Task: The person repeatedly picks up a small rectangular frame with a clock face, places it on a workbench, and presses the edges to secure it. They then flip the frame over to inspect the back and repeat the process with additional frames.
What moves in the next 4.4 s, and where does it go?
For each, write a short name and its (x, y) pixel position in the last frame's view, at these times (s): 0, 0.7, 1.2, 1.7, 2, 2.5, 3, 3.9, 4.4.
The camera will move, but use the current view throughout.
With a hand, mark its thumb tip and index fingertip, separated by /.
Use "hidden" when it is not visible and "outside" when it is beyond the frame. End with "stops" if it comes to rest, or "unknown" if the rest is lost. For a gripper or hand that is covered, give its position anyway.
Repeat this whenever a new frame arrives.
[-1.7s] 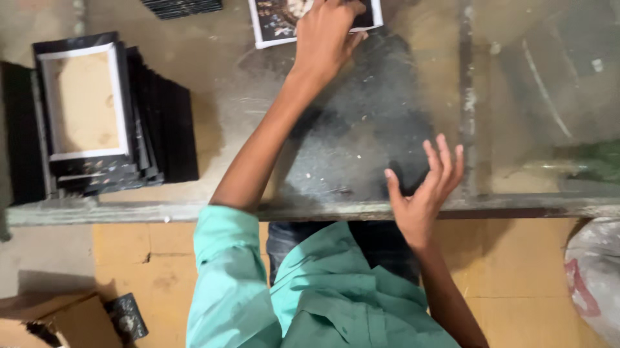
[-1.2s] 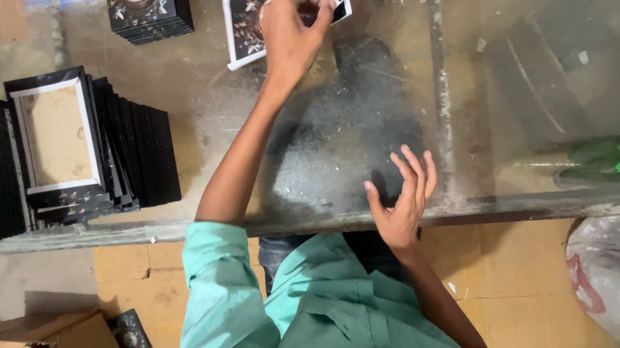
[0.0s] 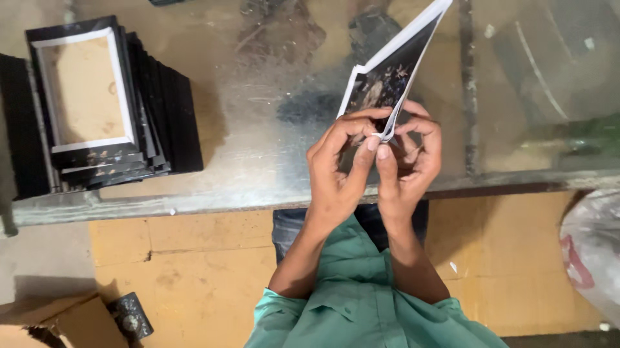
board wrapped in black clock-print paper: (389, 77) (388, 110) (382, 107) (379, 109) (372, 105) (208, 122) (308, 127) (359, 158) (359, 157)
board wrapped in black clock-print paper: hidden (415, 151) (413, 142) (409, 140) (405, 126) (418, 93) (371, 56) stops
left hand: (372, 141)/(372, 137) (354, 136)/(354, 136) (402, 156)/(394, 131) (390, 152)/(376, 145) (373, 149)/(360, 142) (149, 174)/(155, 141) (227, 146)/(245, 131) (327, 147)/(342, 122) (299, 155)/(309, 132)
right hand: (383, 145)/(401, 132) (437, 146)/(430, 119) (430, 147)/(420, 130) (432, 146)/(421, 133) (443, 148)/(437, 126) (505, 104)/(492, 84) (362, 154)/(351, 135) (392, 149)/(380, 126) (391, 165)/(434, 118)

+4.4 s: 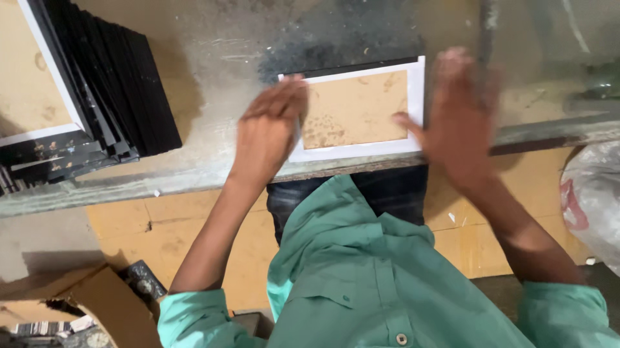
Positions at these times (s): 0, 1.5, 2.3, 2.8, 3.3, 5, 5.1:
board wrapped in black clock-print paper: (354, 110) (357, 101) (358, 101) (370, 114) (373, 118) (348, 126) (349, 119)
left hand: (286, 113)/(296, 86) (321, 105)/(338, 73) (339, 84)/(319, 86) (334, 63)/(356, 69) (320, 69)/(336, 90) unknown
right hand: (390, 117)/(440, 57) (395, 94)/(379, 69) (357, 141)/(425, 61) (426, 57)/(405, 70) (420, 59)/(414, 66) (356, 115)/(356, 82) (358, 112)/(363, 75)

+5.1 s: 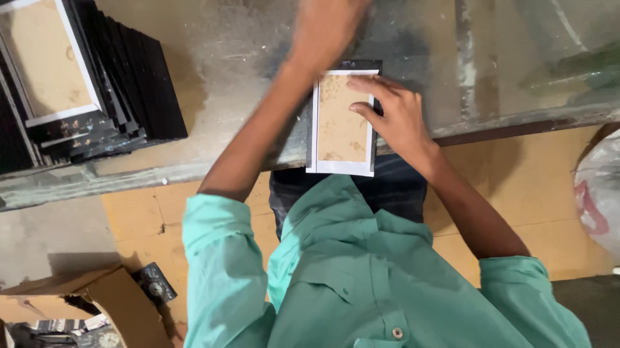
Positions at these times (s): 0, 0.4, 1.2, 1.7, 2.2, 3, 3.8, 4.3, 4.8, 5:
board wrapped in black clock-print paper: (344, 118) (341, 127) (349, 90) (368, 117) (365, 122) (355, 120) (360, 126) (351, 127) (172, 115) outside
left hand: (369, 24)/outside (395, 19)/outside (313, 64)/(324, 55) (335, 77)/(357, 84) (347, 86)/(356, 83) (344, 114)/(352, 89) (384, 46)/(389, 35) (376, 72)/(350, 63) unknown
right hand: (352, 111)/(355, 77) (346, 115)/(418, 50) (383, 129)/(472, 84) (427, 78)/(403, 83) (400, 95)/(392, 87) (365, 131)/(361, 78) (365, 130)/(432, 68) (355, 170)/(405, 92) (382, 123)/(433, 82) (387, 118)/(433, 79)

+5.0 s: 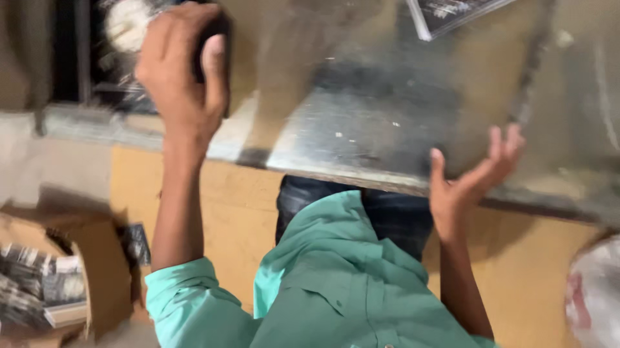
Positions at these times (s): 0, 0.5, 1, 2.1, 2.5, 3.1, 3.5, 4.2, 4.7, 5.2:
board wrapped in black clock-print paper: (136, 29) (213, 20) stops
board wrapped in black clock-print paper: (455, 10) outside (432, 155) (421, 118) (417, 130) (419, 131) (412, 128) (416, 128) (407, 128) (422, 134)
left hand: (227, 43)/(220, 16) (459, 13)/(466, 4) (424, 115)/(420, 112) (346, 109)/(357, 97) (389, 107)/(402, 69) (388, 133)/(387, 85) (386, 132)/(382, 85) (388, 126)/(386, 77) (355, 114)/(353, 69) (293, 120)/(286, 89)
right hand: (433, 153)/(494, 131) (451, 153)/(496, 137) (495, 169)/(455, 136) (440, 131)/(490, 84) (381, 148)/(411, 104) (418, 130)/(448, 95) (408, 131)/(439, 95) (397, 129)/(421, 90) (365, 136)/(384, 102) (444, 133)/(487, 105)

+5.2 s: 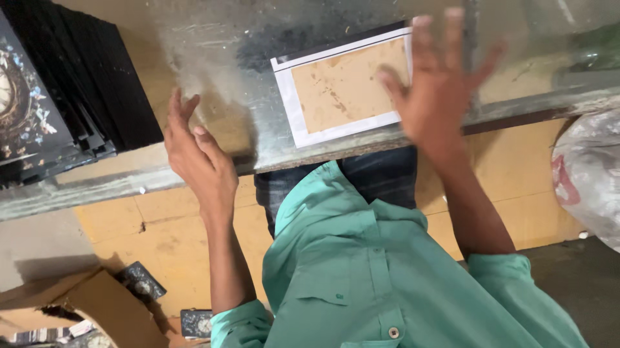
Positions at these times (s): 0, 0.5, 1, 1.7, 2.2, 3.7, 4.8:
board wrapped in black clock-print paper: (349, 87) (338, 93) (352, 145) (352, 95) (353, 100) (375, 104) (385, 80)
left hand: (202, 124)/(181, 91) (341, 43)/(315, 50) (323, 137)/(360, 40) (322, 96)/(342, 65) (293, 91)/(294, 55) (333, 32)/(357, 51) (221, 107)/(222, 87)
right hand: (373, 75)/(408, 27) (325, 129)/(426, 60) (394, 141)/(391, 125) (364, 97)/(361, 70) (364, 119)/(404, 60) (419, 41)/(405, 49) (424, 60)/(418, 38)

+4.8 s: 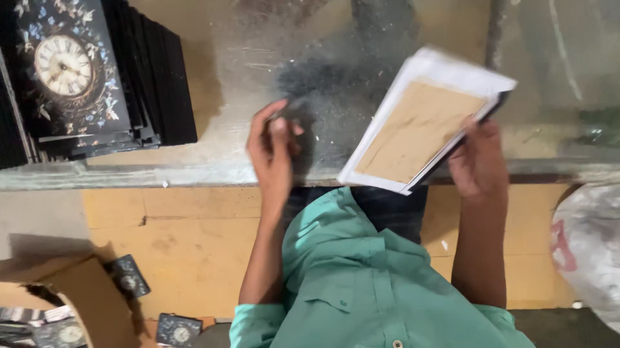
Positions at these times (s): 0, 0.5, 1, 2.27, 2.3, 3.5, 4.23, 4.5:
board wrapped in black clock-print paper: (424, 126) outside hidden (353, 190) (349, 188) (365, 139) (361, 145) (372, 141)
left hand: (282, 121)/(284, 104) (239, 154)/(239, 141) (251, 159)/(251, 144) (330, 177)/(360, 161) (330, 174)/(361, 162) (353, 152)/(372, 108) (288, 144)/(264, 96) (359, 154)/(329, 97)
right hand: (463, 115)/(459, 96) (414, 9)/outside outside (448, 161)/(402, 123) (419, 171)/(392, 127) (354, 159)/(368, 129) (375, 164)/(419, 122) (376, 163)/(434, 123)

